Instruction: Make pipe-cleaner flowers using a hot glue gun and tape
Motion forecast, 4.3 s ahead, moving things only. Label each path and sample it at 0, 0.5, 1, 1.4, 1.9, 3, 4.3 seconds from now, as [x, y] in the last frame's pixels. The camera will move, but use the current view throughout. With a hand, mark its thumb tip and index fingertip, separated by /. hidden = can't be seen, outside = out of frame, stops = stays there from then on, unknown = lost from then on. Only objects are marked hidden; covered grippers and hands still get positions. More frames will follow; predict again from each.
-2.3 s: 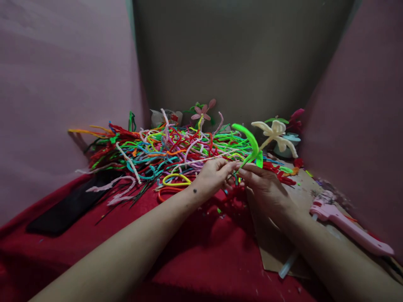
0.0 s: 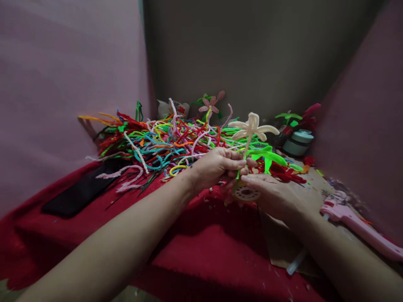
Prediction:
cream pipe-cleaner flower with green leaf: [249, 143] [248, 143] [241, 142] [244, 143] [238, 143] [260, 165] [274, 160]
yellow tape roll: [241, 188] [247, 190] [247, 191] [251, 190] hidden hidden hidden
scissors with yellow and red handles: [178, 173] [178, 173] [178, 173] [178, 173] [178, 173] [192, 181] [228, 185]
left hand: [250, 166]/[256, 168] [248, 164]/[247, 161] [247, 165]/[241, 169] [241, 164]/[247, 166] [238, 165]/[238, 170] [186, 183]/[187, 180] [219, 191]/[214, 189]

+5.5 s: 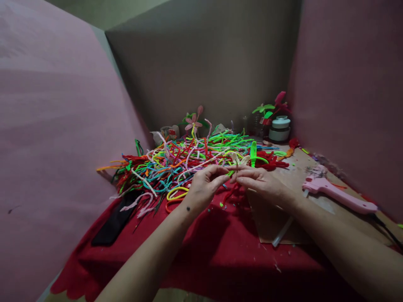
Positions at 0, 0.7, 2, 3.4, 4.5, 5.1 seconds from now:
cream pipe-cleaner flower with green leaf: [236, 165] [234, 168] [235, 168] [233, 140] [248, 146] [244, 147]
left hand: [231, 177]/[232, 176] [234, 176]/[230, 186] [232, 194]/[229, 194] [203, 152]/[202, 156] [230, 171]/[229, 169] [221, 170]/[223, 168]
right hand: [237, 180]/[230, 186] [234, 182]/[228, 183] [233, 193]/[230, 185] [232, 194]/[219, 192] [229, 162]/[233, 172] [228, 167]/[231, 170]

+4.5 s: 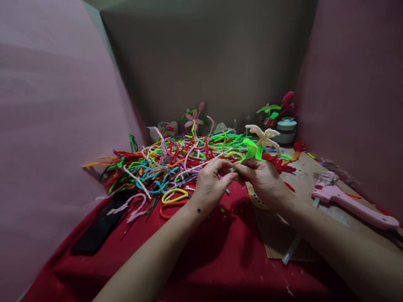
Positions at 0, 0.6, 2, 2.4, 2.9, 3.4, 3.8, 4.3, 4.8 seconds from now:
cream pipe-cleaner flower with green leaf: [257, 147] [253, 149] [248, 154] [254, 151] [254, 152] [255, 149] [236, 154] [221, 168] [233, 159]
left hand: [236, 175]/[233, 173] [225, 173]/[227, 171] [229, 180]/[228, 185] [239, 191]/[235, 195] [237, 178]/[229, 181] [229, 179]/[227, 171] [226, 169]/[222, 170] [234, 177]/[234, 177] [224, 175]/[219, 158]
right hand: [234, 165]/[238, 176] [233, 170]/[236, 174] [231, 177]/[233, 183] [234, 172]/[235, 177] [234, 173]/[233, 176] [236, 169]/[238, 172] [230, 180]/[230, 181] [225, 188]/[226, 198] [229, 184]/[231, 194]

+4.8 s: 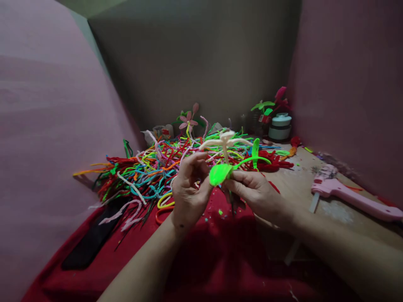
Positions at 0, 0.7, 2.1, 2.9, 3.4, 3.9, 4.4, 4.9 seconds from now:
cream pipe-cleaner flower with green leaf: [225, 157] [275, 127] [266, 137] stops
left hand: [218, 175]/[212, 158] [223, 185]/[227, 187] [217, 180]/[223, 177] [217, 181]/[221, 182] [217, 181]/[221, 182] [196, 165]/[200, 165] [194, 167]/[198, 166] [194, 163]/[196, 164]
right hand: [223, 184]/[227, 195] [273, 136]/[276, 138] [234, 183]/[230, 184] [234, 189]/[230, 193] [229, 197]/[226, 200] [236, 187]/[232, 189] [237, 185]/[233, 185] [230, 198]/[227, 200]

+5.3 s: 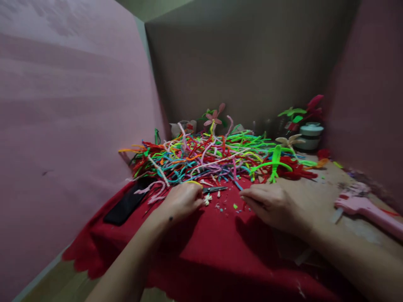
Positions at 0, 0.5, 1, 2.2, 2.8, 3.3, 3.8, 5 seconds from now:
cream pipe-cleaner flower with green leaf: [290, 144] [290, 144] [290, 144] [292, 133] [295, 129] [296, 138] [287, 142] [290, 142]
small cream stamen bundle: [208, 199] [226, 174] [250, 170] [249, 173] [245, 172] stops
left hand: [203, 200]/[200, 204] [223, 178]/[219, 185] [254, 174]/[253, 178] [253, 180]/[248, 183] [250, 177]/[246, 181] [247, 179]/[246, 181] [246, 173]/[243, 178] [166, 194]/[167, 198]
right hand: [247, 198]/[243, 200] [242, 197]/[236, 199] [249, 178]/[243, 174] [291, 146]/[294, 148] [295, 142]/[294, 144] [293, 151]/[301, 151] [286, 140]/[287, 144] [245, 181]/[246, 177]

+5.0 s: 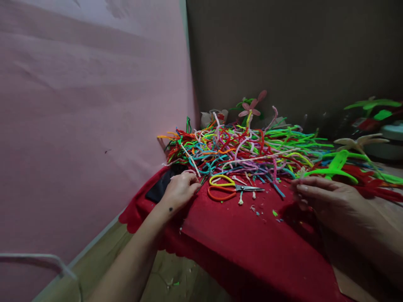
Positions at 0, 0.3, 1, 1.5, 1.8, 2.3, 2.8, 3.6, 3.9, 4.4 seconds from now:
small cream stamen bundle: [300, 175] [298, 175] [298, 176] [313, 170] [333, 160] [339, 161] [334, 162] [332, 162] [331, 163] [337, 160]
thin dark floral wire: hidden hidden [186, 193] [262, 201] [288, 182] [310, 168] [307, 175] [306, 175] [306, 176] [310, 177]
left hand: [199, 183]/[199, 187] [199, 186]/[198, 189] [178, 201]/[177, 208] [244, 207]/[240, 215] [273, 189]/[274, 194] [299, 173]/[299, 173] [297, 180]/[300, 182] [295, 180]/[300, 183] [295, 180]/[300, 183] [301, 182]/[304, 185]
right hand: [297, 187]/[297, 183] [295, 189]/[297, 188] [297, 187]/[296, 187] [313, 182]/[310, 179] [322, 171]/[321, 169] [326, 165]/[333, 166] [321, 167]/[330, 166] stops

